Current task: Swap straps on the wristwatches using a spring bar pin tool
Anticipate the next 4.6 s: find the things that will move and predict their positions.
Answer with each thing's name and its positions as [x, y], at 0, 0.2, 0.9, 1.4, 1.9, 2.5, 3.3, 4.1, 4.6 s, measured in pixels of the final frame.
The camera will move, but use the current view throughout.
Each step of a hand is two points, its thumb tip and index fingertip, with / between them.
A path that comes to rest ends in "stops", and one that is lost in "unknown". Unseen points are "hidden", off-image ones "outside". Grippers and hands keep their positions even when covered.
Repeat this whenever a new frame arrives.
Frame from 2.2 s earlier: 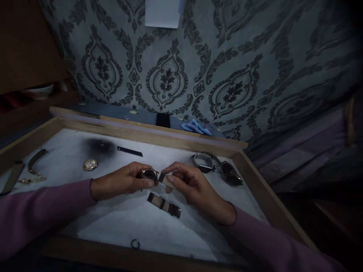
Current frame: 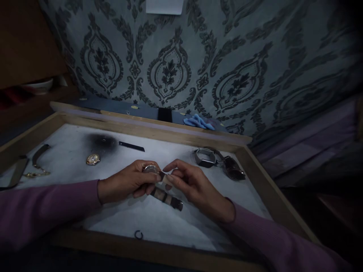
right hand: [167, 176]/[164, 175] [166, 176]/[165, 179] [165, 175]/[165, 180] [166, 175]/[164, 179] [165, 176]/[164, 181] [165, 177]/[165, 183] [164, 177]/[165, 184] [163, 179]/[161, 192] [165, 177]/[160, 188]

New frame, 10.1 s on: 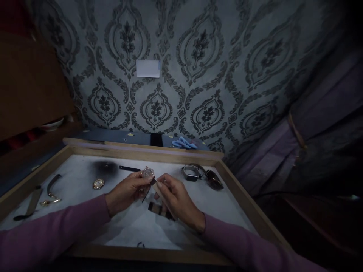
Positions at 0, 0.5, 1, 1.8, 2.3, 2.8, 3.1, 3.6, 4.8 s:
round metal watch case: [147, 175] [151, 183] [156, 178] [157, 183] [152, 179] [150, 192] stops
long beige strap half: [146, 193] [142, 226] [133, 200] [141, 195] [146, 193] [144, 198] [145, 198] hidden [149, 205]
beige and brown strap half with buckle: [161, 211] [161, 211] [161, 211] [161, 211] [161, 211] [161, 211] [161, 211] [161, 211] [160, 199]
thin metal spring bar pin tool: [155, 180] hidden hidden hidden hidden [165, 185] [167, 186] [165, 196] [160, 191]
left hand: [157, 177]/[152, 180] [156, 193]/[153, 192] [158, 189]/[156, 190] [156, 187]/[152, 196] [151, 183]/[146, 189] [146, 191]/[140, 196] [150, 195]/[149, 196] [154, 205]/[158, 207] [152, 194]/[152, 195]
right hand: [156, 182]/[157, 188] [153, 173]/[156, 180] [155, 174]/[160, 179] [154, 175]/[157, 186] [157, 172]/[158, 184] [165, 187]/[160, 188] [165, 188]/[158, 189] [165, 195]/[167, 200] [161, 193]/[163, 198]

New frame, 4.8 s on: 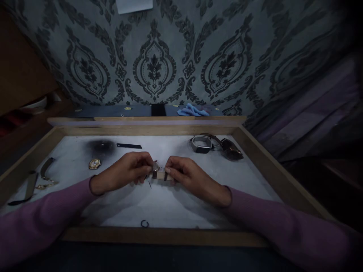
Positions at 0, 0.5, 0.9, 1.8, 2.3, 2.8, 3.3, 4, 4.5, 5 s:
long beige strap half: [150, 183] [150, 183] hidden hidden [148, 184] [109, 183] [111, 184] [112, 182] hidden hidden
beige and brown strap half with buckle: [163, 175] [163, 173] [168, 181] [164, 178] [169, 172] [170, 172] [170, 172] [170, 173] [166, 175] [167, 176]
left hand: [152, 171]/[153, 173] [156, 176]/[151, 181] [158, 178]/[152, 179] [155, 171]/[149, 175] [145, 181]/[147, 188] [152, 184]/[152, 188] [148, 183]/[152, 186] [149, 179]/[150, 182] [150, 169]/[147, 175] [149, 169]/[146, 176]
right hand: [163, 170]/[167, 175] [163, 167]/[167, 173] [158, 169]/[163, 178] [156, 172]/[162, 183] [164, 165]/[166, 175] [165, 164]/[166, 175] [165, 165]/[168, 174] [164, 166]/[168, 176] [158, 168]/[165, 178] [157, 169]/[164, 179]

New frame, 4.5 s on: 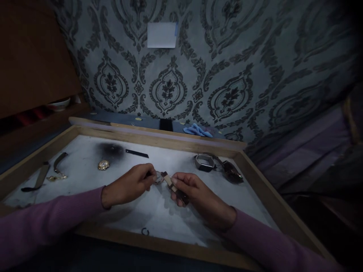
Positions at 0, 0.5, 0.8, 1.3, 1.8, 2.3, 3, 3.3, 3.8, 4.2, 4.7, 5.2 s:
beige and brown strap half with buckle: [172, 185] [172, 187] [172, 187] [169, 190] [172, 188] [170, 189] [170, 194] [169, 193] [169, 189] [168, 188] [176, 180] [176, 180]
thin metal spring bar pin tool: hidden hidden hidden hidden hidden hidden [170, 177] [169, 179] hidden hidden hidden [177, 174]
left hand: [158, 177]/[154, 182] [158, 177]/[153, 183] [157, 177]/[154, 183] [162, 176]/[156, 183] [165, 175]/[160, 183] [167, 180]/[161, 188] [164, 187]/[157, 189] [164, 186]/[157, 189] [166, 183]/[159, 187] [166, 184]/[159, 188] [159, 172]/[155, 172] [158, 181]/[156, 176]
right hand: [167, 177]/[171, 188] [167, 177]/[170, 189] [166, 177]/[170, 189] [164, 181]/[168, 192] [166, 178]/[169, 190] [165, 181]/[169, 193] [168, 181]/[166, 185] [167, 182]/[167, 184] [166, 180]/[165, 186] [163, 181]/[165, 192] [170, 173]/[173, 183] [170, 173]/[167, 175]

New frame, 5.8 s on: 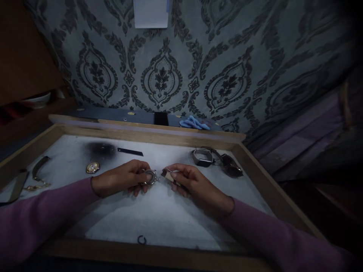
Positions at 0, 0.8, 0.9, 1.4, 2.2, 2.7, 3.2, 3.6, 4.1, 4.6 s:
left hand: [158, 177]/[150, 182] [152, 185]/[149, 186] stops

